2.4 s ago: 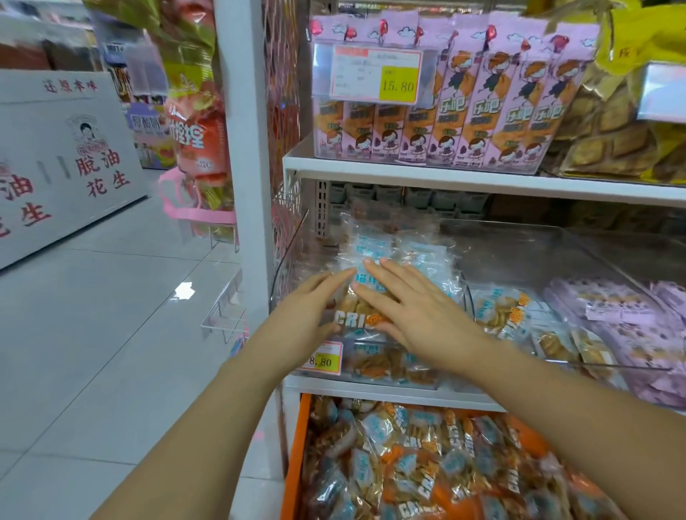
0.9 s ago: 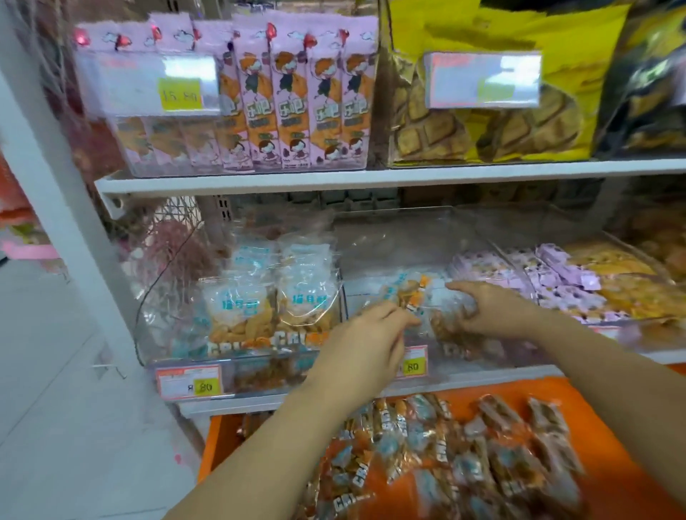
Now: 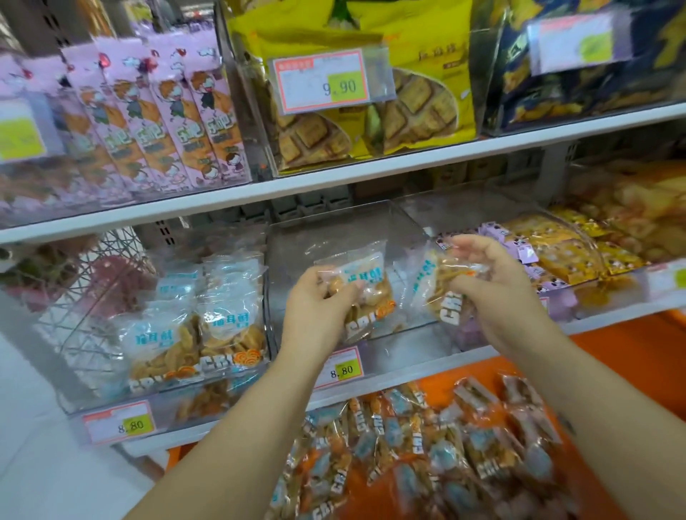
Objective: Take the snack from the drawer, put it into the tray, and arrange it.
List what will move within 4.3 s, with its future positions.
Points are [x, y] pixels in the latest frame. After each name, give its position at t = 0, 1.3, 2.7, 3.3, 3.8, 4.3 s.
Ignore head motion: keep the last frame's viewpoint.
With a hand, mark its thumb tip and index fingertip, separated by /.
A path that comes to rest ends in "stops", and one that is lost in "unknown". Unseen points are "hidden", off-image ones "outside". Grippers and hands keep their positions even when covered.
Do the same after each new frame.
clear cat-ear crisp packet: [361, 289] [377, 318] [200, 334] [143, 403] [72, 390] [110, 329]
clear cat-ear crisp packet: [445, 287] [402, 319] [160, 342] hidden hidden hidden
clear cat-ear crisp packet: hidden hidden [331, 285] [108, 347] outside [32, 305]
left hand: [360, 282]/[350, 278] [388, 310]/[371, 286] [155, 349]/[102, 294] [58, 448]/[65, 377] outside [61, 367]/outside
right hand: [441, 278]/[446, 237] [399, 306]/[406, 254] [339, 275]/[324, 248] [119, 336]/[72, 317] outside [62, 357]/[6, 291]

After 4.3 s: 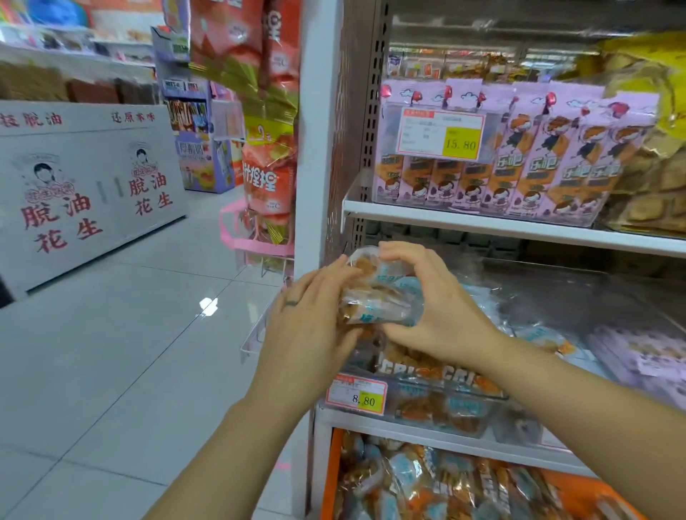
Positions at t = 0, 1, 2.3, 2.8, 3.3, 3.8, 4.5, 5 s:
clear cat-ear crisp packet: [373, 307] [361, 303] [352, 301] [355, 299] [354, 299] [352, 302] [350, 293] [357, 279]
clear cat-ear crisp packet: [377, 271] [368, 264] [375, 237] [367, 245] [360, 252] [360, 253] hidden hidden
left hand: [364, 328]/[363, 266] [341, 319]/[345, 248] [360, 314]/[347, 265] [358, 312]/[342, 271] [358, 311]/[343, 270] [356, 315]/[339, 274] [355, 318]/[337, 282] [335, 311]/[339, 297]
right hand: [379, 322]/[374, 254] [391, 269]/[386, 242] [390, 226]/[388, 226] [377, 232]/[379, 233] [376, 243]/[353, 247] [371, 250]/[361, 244] [371, 279]/[354, 272] [360, 260]/[343, 254]

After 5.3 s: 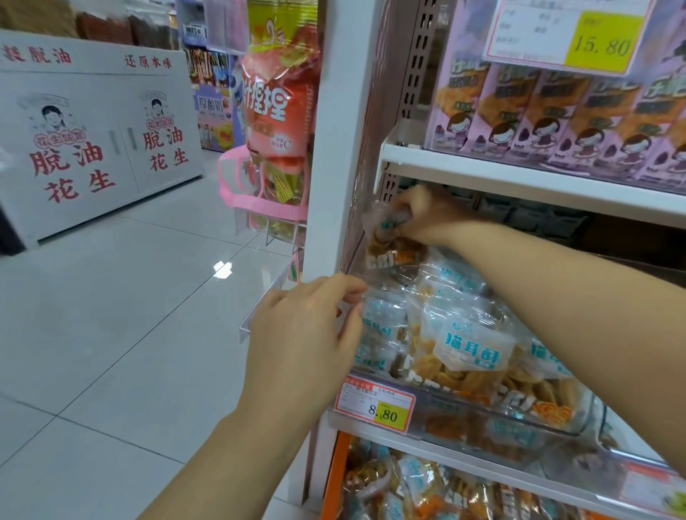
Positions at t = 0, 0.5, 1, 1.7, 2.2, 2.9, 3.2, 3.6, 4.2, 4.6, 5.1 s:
clear cat-ear crisp packet: hidden hidden hidden hidden [594, 367] [594, 367] [594, 367] [666, 401] [568, 361] [591, 368] [653, 365]
left hand: [358, 305]/[365, 285] [367, 308]/[374, 287] [369, 309]/[376, 286] [363, 306]/[370, 285] [390, 320]/[396, 299] [666, 406]/[676, 381] [588, 425]/[563, 393] outside [607, 377]/[546, 337] [623, 356]/[618, 353] outside
right hand: [393, 230]/[394, 219] [393, 253]/[396, 211] [394, 261]/[409, 211] [386, 260]/[374, 226] [458, 247]/[435, 234] outside outside outside outside outside outside

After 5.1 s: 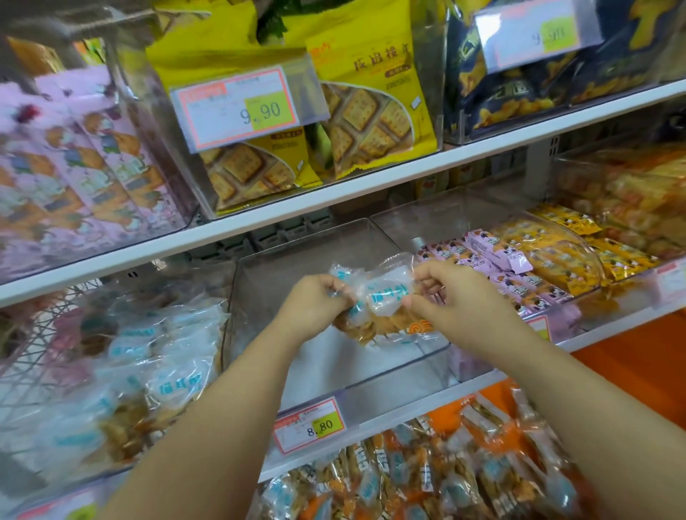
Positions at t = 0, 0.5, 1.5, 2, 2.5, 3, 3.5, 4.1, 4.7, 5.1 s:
clear cat-ear crisp packet: [354, 305] [271, 361] outside [34, 410] [66, 365] [96, 337] [120, 329] [116, 329] [117, 324] hidden
clear cat-ear crisp packet: [394, 303] [278, 406] outside outside [35, 386] [71, 360] [101, 354] [97, 353] [99, 353] [73, 373]
left hand: [348, 299]/[350, 299] [248, 364]/[240, 364] outside outside [19, 502]/outside [75, 473]/[41, 402] [101, 461]/[48, 379] [99, 459]/[56, 382] [98, 458]/[57, 384] [99, 456]/[66, 389]
right hand: [401, 293]/[406, 288] [281, 389]/[282, 380] outside outside [17, 405]/[10, 358] [47, 368]/[51, 309] [82, 365]/[97, 319] [83, 352]/[69, 333] [86, 349]/[106, 329] [44, 397]/[83, 398]

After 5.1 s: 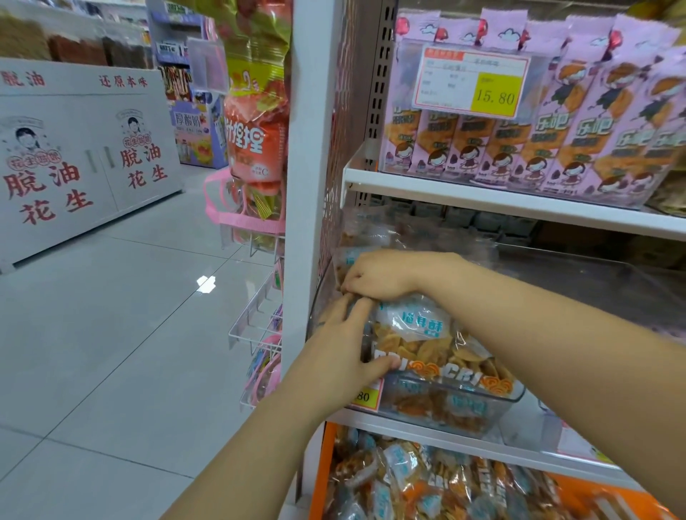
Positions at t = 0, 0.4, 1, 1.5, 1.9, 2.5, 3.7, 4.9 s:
left hand: [401, 355]/[384, 285] [400, 356]/[385, 286] [402, 355]/[383, 285] [415, 364]/[397, 273] [417, 365]/[382, 269] [396, 357]/[425, 310] [450, 519]/[458, 498] outside
right hand: [346, 279]/[356, 295] [349, 279]/[350, 285] [375, 248]/[364, 246] [438, 364]/[421, 310] [447, 367]/[423, 313] [490, 417]/[473, 381] outside outside/[495, 518]

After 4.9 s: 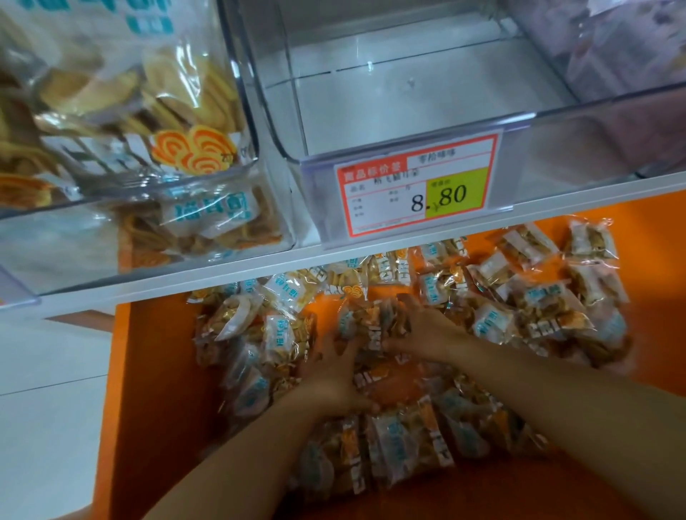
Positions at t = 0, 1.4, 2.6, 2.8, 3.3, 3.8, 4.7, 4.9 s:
bunch of clear crisp packets: [372, 327] [545, 17] [435, 96] [435, 96] [435, 96] [435, 96] hidden hidden
clear cat-ear crisp packet: [407, 440] [407, 440] [407, 440] [407, 440] [406, 437] [429, 442] outside outside
clear cat-ear crisp packet: hidden hidden [446, 362] [446, 362] [419, 380] [477, 409] hidden hidden

